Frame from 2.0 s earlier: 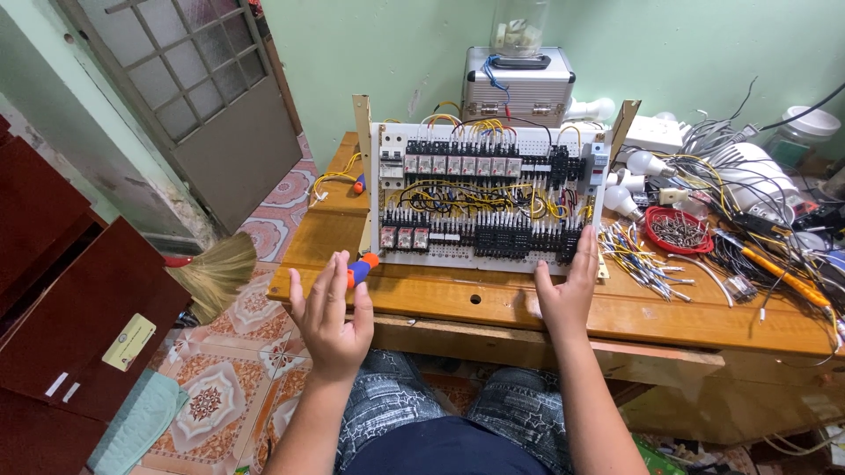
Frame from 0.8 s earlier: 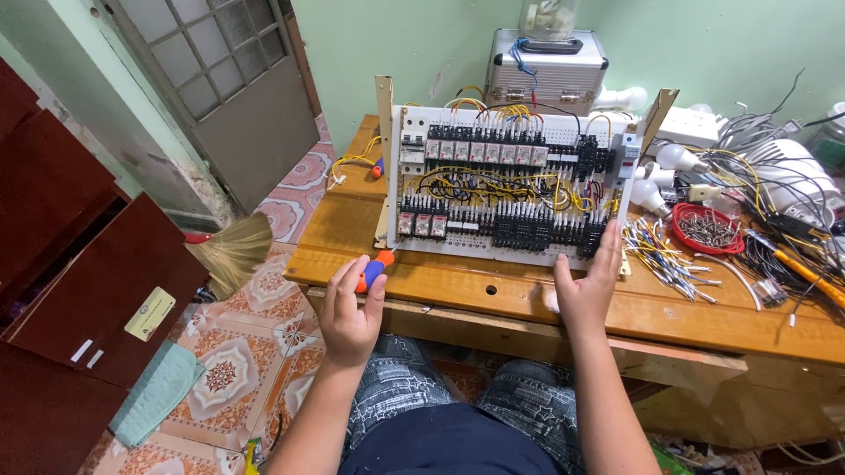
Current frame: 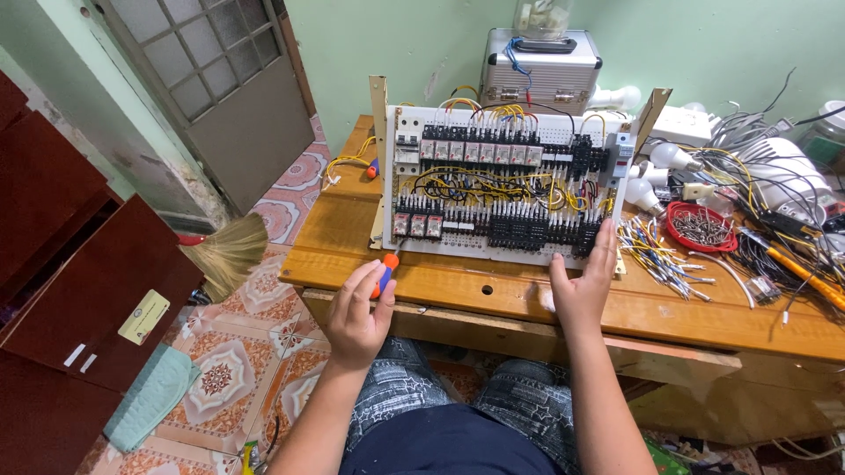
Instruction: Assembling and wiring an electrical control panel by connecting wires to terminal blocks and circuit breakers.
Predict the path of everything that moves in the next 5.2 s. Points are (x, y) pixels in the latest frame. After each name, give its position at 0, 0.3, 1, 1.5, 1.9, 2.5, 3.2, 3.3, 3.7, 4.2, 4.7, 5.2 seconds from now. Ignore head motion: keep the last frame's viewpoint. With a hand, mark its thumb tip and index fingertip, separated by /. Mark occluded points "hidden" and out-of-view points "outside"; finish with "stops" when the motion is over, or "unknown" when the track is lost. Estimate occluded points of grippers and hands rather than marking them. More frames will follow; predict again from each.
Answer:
blue and orange screwdriver: (383, 274) (379, 272) (372, 261) stops
left hand: (393, 284)/(383, 269) (388, 279)/(378, 265) (372, 269)/(364, 256) (381, 269)/(367, 249) (370, 271)/(368, 247) (371, 271)/(362, 247) (376, 278)/(366, 256) (377, 280)/(366, 257) (374, 278)/(358, 260) (379, 274)/(367, 259) (376, 277)/(361, 252) (374, 273)/(360, 251)

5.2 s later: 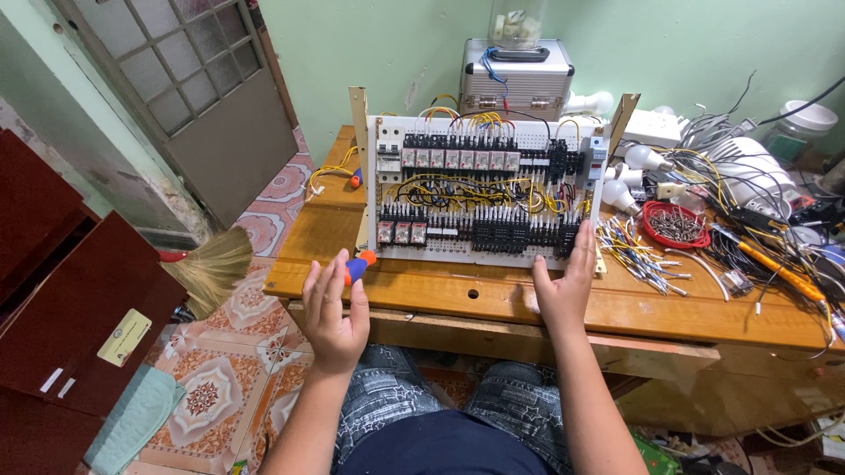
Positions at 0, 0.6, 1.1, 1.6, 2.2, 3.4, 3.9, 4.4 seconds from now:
left hand: (358, 282)/(343, 260) (365, 282)/(351, 265) (371, 282)/(362, 268) (369, 280)/(353, 262) (372, 284)/(361, 270) (370, 285)/(357, 273) stops

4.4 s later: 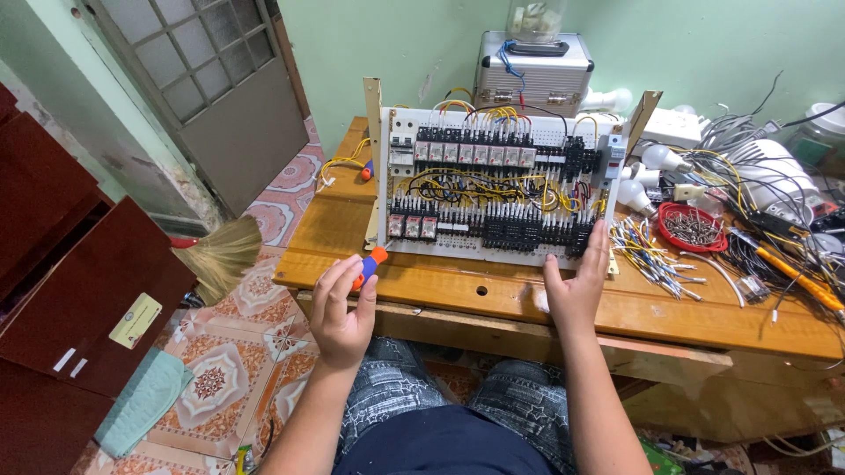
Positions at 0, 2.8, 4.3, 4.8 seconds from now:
left hand: (374, 278)/(361, 266) (378, 283)/(368, 260) (383, 276)/(379, 264) (382, 275)/(381, 261)
right hand: (552, 260)/(600, 220) (732, 431)/(753, 392) (564, 247)/(595, 230) (564, 248)/(595, 231)

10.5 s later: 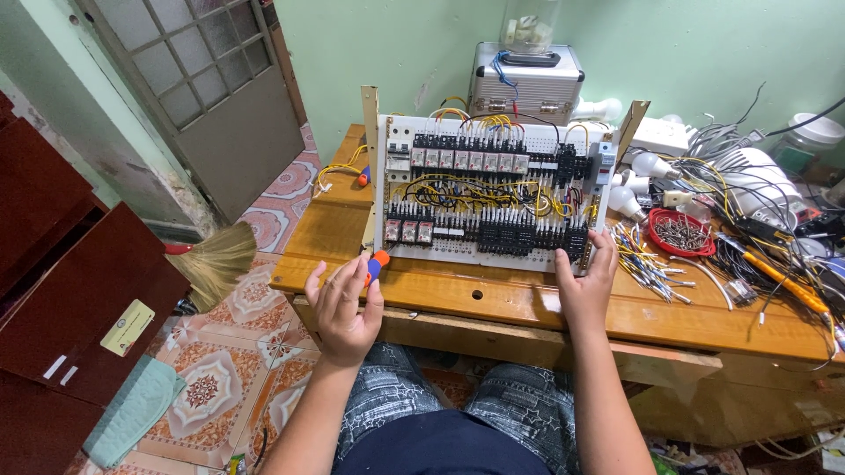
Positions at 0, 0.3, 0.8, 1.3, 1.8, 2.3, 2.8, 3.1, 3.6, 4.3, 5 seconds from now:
left hand: (376, 282)/(370, 264) (384, 284)/(377, 271) (388, 286)/(370, 265) (376, 283)/(374, 261) (377, 281)/(370, 265) (381, 281)/(379, 265) (385, 282)/(382, 267) (382, 281)/(370, 260) (377, 283)/(362, 265) (379, 286)/(369, 272) (391, 271)/(373, 256)

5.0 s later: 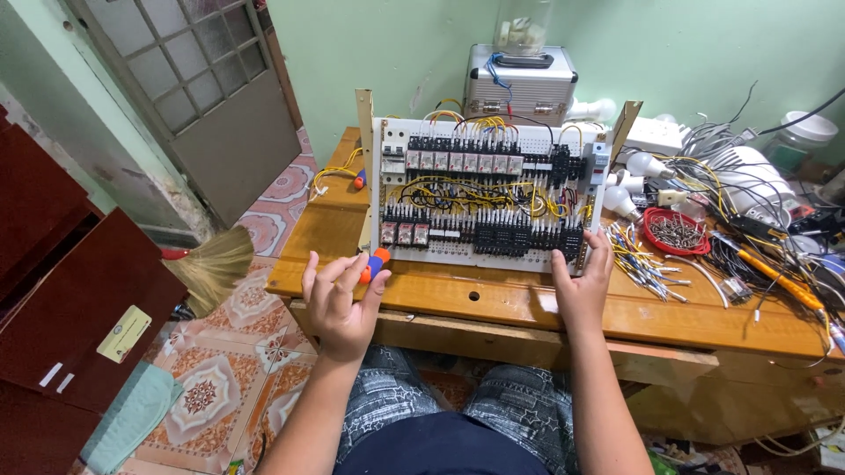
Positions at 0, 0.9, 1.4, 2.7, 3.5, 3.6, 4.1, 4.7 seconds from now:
left hand: (386, 274)/(367, 259) (381, 289)/(377, 275) (374, 289)/(379, 272) (386, 281)/(382, 269) (382, 290)/(383, 273) (396, 297)/(385, 280) (380, 290)/(379, 269) (383, 288)/(373, 271)

